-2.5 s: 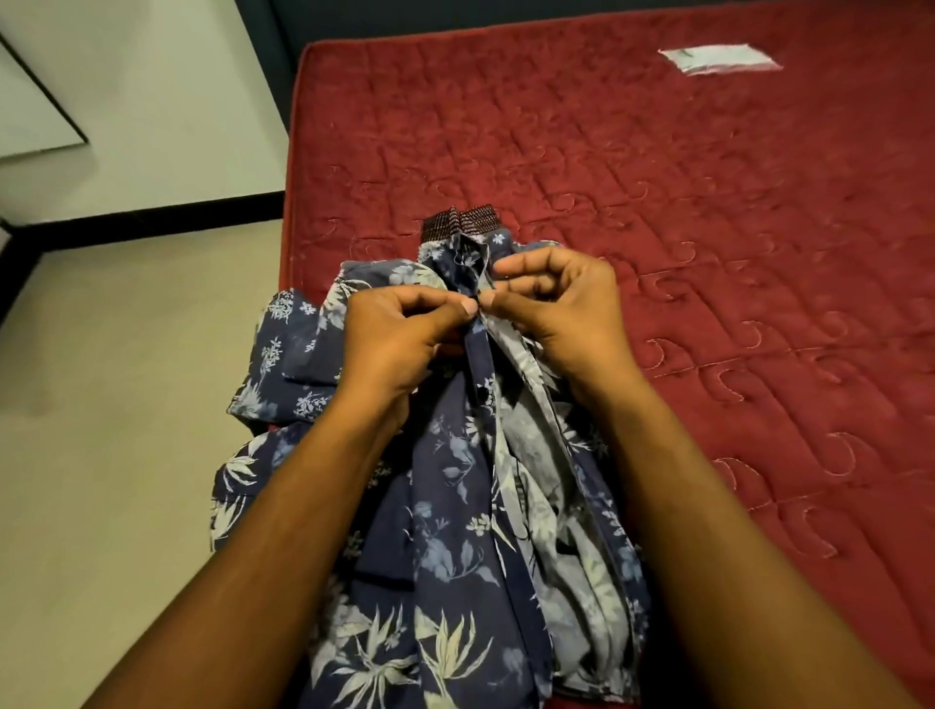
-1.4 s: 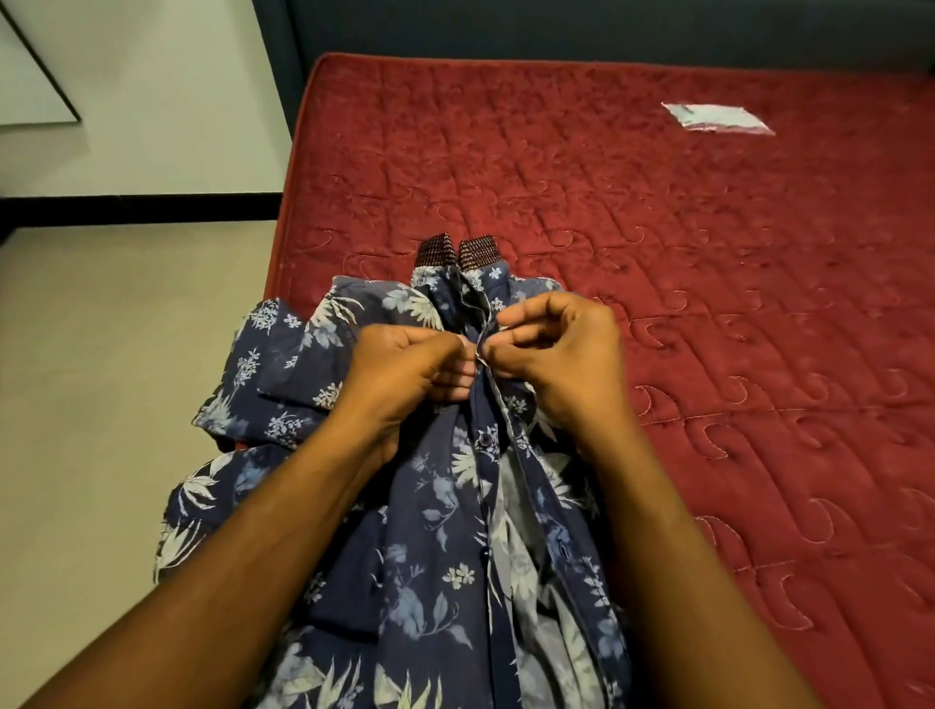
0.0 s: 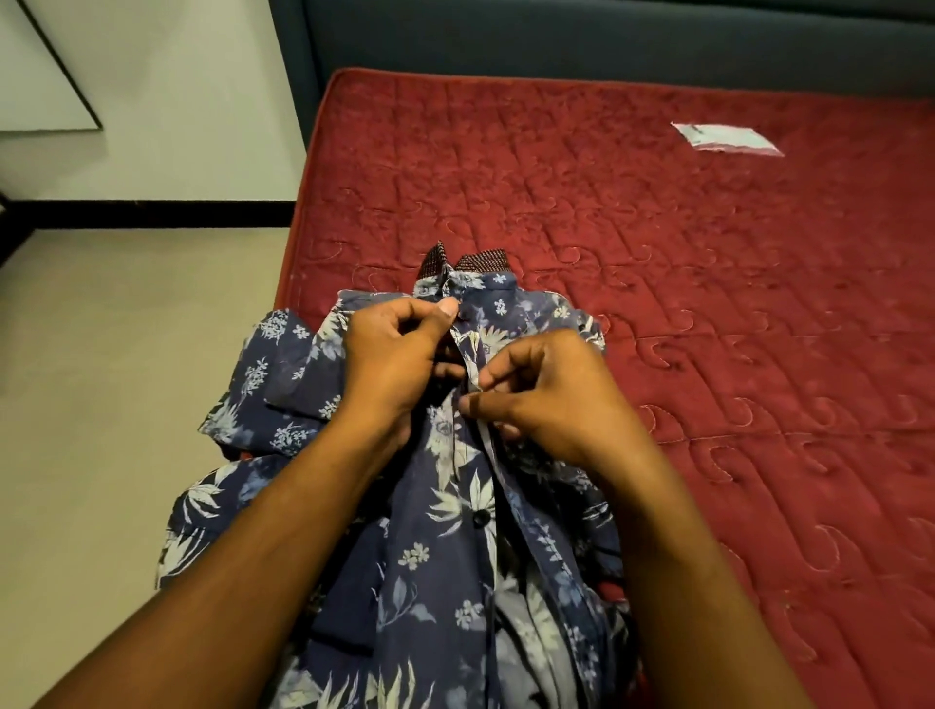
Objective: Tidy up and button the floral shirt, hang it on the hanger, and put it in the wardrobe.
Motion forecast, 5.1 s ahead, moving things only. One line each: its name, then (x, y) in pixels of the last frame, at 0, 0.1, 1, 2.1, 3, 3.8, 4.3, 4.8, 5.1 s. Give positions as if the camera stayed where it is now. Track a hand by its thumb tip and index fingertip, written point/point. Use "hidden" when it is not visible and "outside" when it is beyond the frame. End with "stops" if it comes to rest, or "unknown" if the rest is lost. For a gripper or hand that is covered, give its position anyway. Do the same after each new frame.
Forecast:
blue floral shirt: (431, 504) (434, 510) (442, 549) (432, 553) (431, 560) (430, 546) (435, 552) (422, 539) (426, 548)
left hand: (452, 302)/(455, 325) (436, 300)/(446, 328) (483, 424)/(471, 400) (483, 416)/(457, 387) (469, 410)/(447, 389) (451, 399)/(450, 359) (479, 415)/(455, 368) (417, 359)/(387, 324) (408, 370)/(377, 355)
right hand: (463, 408)/(486, 395) (470, 403)/(487, 392) (533, 414)/(548, 389) (495, 400)/(519, 380) (472, 425)/(497, 389) (470, 436)/(484, 404) (483, 416)/(482, 411) (445, 489)/(468, 431) (462, 436)/(465, 434)

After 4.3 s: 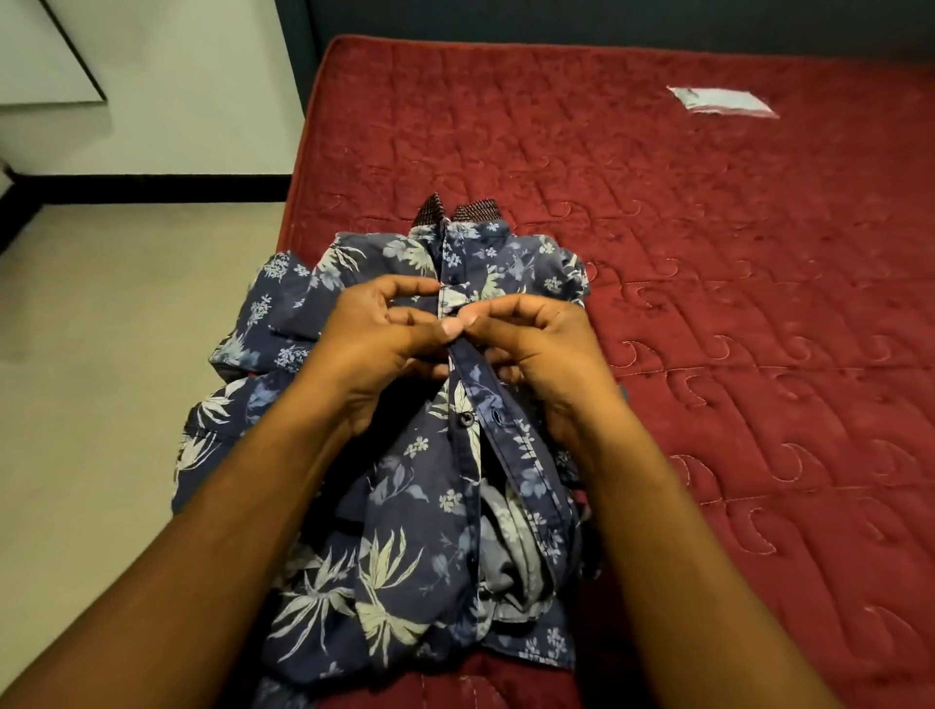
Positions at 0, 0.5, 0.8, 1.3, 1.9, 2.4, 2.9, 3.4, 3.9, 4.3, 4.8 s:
blue floral shirt: (424, 446) (412, 436) (416, 446) (411, 448) (408, 443) (407, 450) (406, 441) stops
left hand: (462, 323)/(443, 287) (407, 275)/(379, 246) (398, 280)/(370, 274) (431, 370)/(405, 340) (436, 349)/(407, 324) (444, 358)/(423, 341) (438, 351)/(426, 344) (424, 337)/(407, 318) (418, 325)/(401, 299) (368, 301)/(346, 280) (358, 298)/(330, 282)
right hand: (466, 325)/(466, 322) (432, 392)/(452, 338) (449, 349)/(452, 347) (484, 355)/(489, 331) (442, 346)/(460, 320) (459, 350)/(471, 327) (446, 351)/(463, 328) (437, 364)/(455, 332) (445, 340)/(461, 331) (425, 404)/(437, 388) (431, 377)/(448, 407)

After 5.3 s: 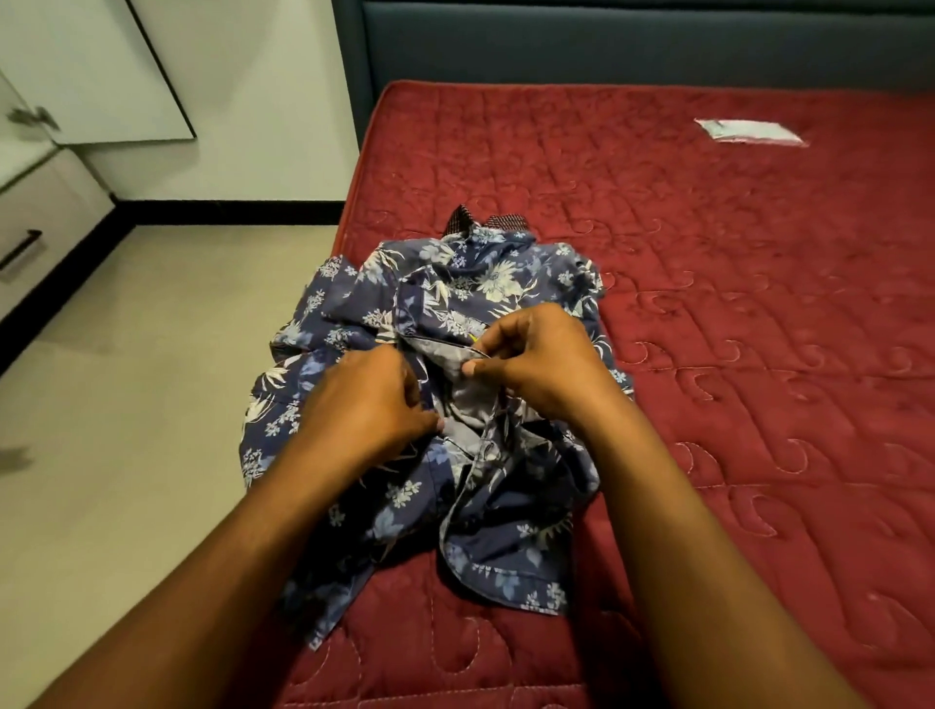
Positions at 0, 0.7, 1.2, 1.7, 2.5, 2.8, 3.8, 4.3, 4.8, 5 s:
blue floral shirt: (446, 409) (441, 381) (437, 392) (443, 395) (438, 395) (441, 397) (439, 401) (437, 388) (431, 382) (432, 377)
left hand: (449, 420)/(410, 422) (437, 224)/(421, 216) (458, 281)/(454, 269) (475, 308)/(465, 294) (467, 305)/(459, 294) (475, 310)/(467, 297) (463, 299)/(462, 274) (434, 280)/(422, 257) (426, 278)/(412, 251) (435, 241)/(417, 232)
right hand: (464, 373)/(474, 367) (525, 254)/(533, 232) (510, 291)/(548, 267) (476, 308)/(509, 278) (483, 299)/(503, 276) (488, 310)/(519, 283) (479, 310)/(490, 294) (447, 349)/(471, 333) (436, 317)/(443, 341) (447, 292)/(448, 302)

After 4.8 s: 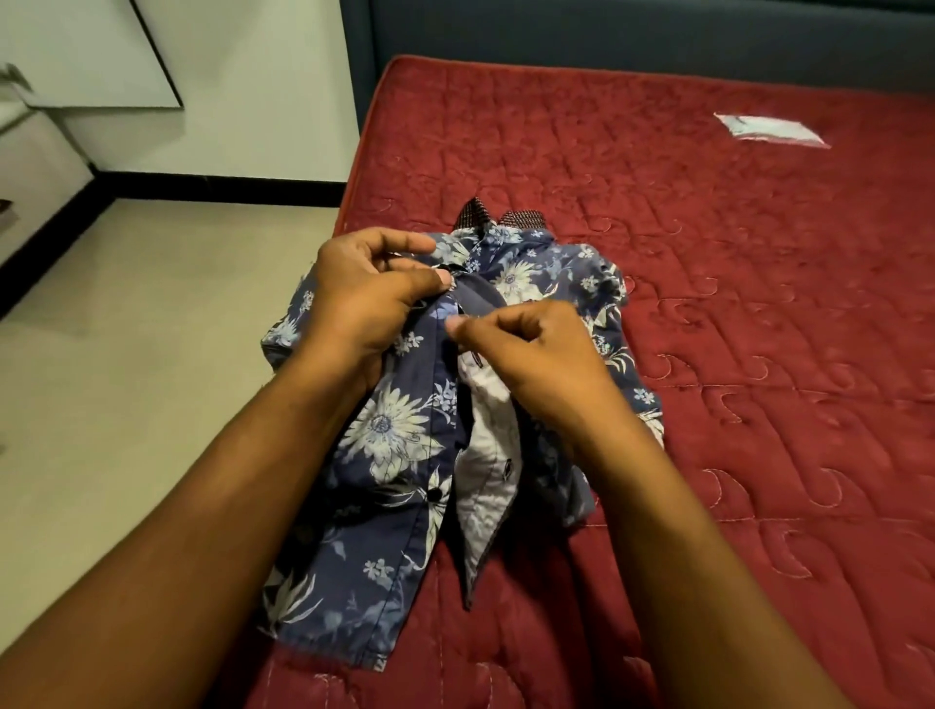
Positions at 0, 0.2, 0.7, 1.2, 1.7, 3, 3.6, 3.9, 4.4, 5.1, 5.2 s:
left hand: (443, 283)/(428, 251) (459, 244)/(437, 233) (478, 312)/(476, 311) (485, 300)/(469, 298) (481, 316)/(475, 306) (477, 318)/(476, 315) (483, 332)/(477, 323) (486, 309)/(480, 316) (466, 306)/(481, 316) (442, 283)/(443, 301) (442, 281)/(440, 298)
right hand: (455, 331)/(462, 357) (470, 304)/(471, 315) (494, 334)/(488, 318) (538, 287)/(570, 259) (496, 312)/(521, 295) (492, 325)/(536, 293) (496, 332)/(528, 303) (503, 312)/(527, 296) (488, 321)/(527, 281) (474, 324)/(498, 339) (474, 370)/(493, 351)

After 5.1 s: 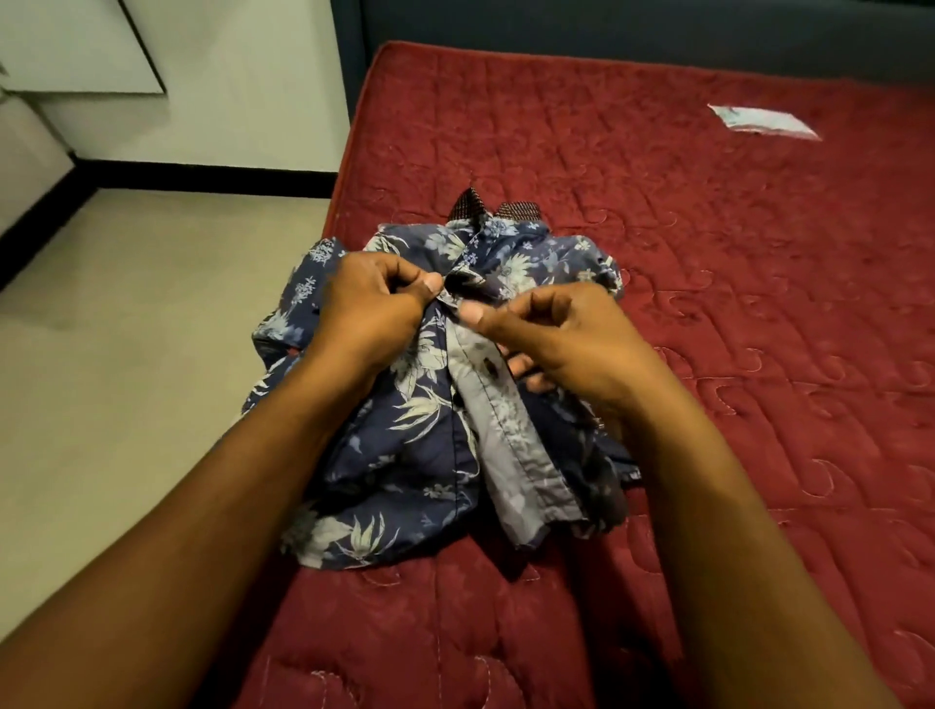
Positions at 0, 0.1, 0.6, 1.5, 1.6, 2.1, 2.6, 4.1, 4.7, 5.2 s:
blue floral shirt: (438, 380) (439, 380) (437, 378) (444, 361) (444, 365) (455, 355) (452, 359) (443, 371) stops
left hand: (437, 275)/(439, 294) (437, 273)/(435, 290) (443, 267)/(441, 281) (502, 257)/(483, 288) (515, 306)/(479, 327) (465, 283)/(441, 283) (489, 320)/(477, 300) (469, 351)/(450, 349) (459, 324)/(456, 335) (468, 328)/(466, 339)
right hand: (471, 317)/(495, 332) (470, 363)/(490, 344) (486, 377)/(474, 372) (507, 291)/(491, 303) (506, 294)/(494, 302) (544, 299)/(550, 273) (491, 317)/(514, 283) (480, 344)/(508, 310) (476, 335)/(505, 297) (493, 343)/(504, 314)

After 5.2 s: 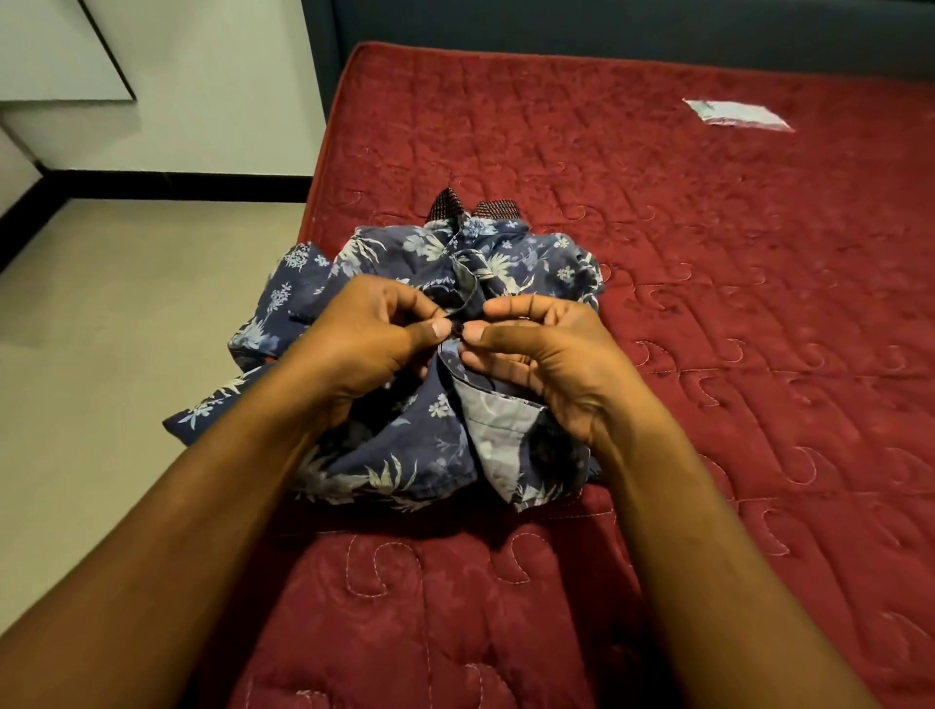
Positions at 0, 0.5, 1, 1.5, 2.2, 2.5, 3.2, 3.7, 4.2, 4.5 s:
blue floral shirt: (424, 370) (431, 375) (444, 380) (444, 380) (444, 380) (444, 380) (444, 380) (451, 392) (359, 99) hidden
white wire hanger: hidden hidden outside outside outside outside (611, 335) (582, 273) (461, 21) outside
left hand: (446, 330)/(444, 341) (462, 302)/(439, 263) (506, 440)/(458, 445) outside/(880, 564) outside (907, 495)/(933, 522) (439, 285)/(440, 292) (456, 242)/(427, 252) outside unknown
right hand: (471, 344)/(482, 314) (472, 324)/(497, 279) (561, 428)/(539, 442) outside outside outside (737, 243)/(731, 302) (507, 212)/(530, 257) outside outside

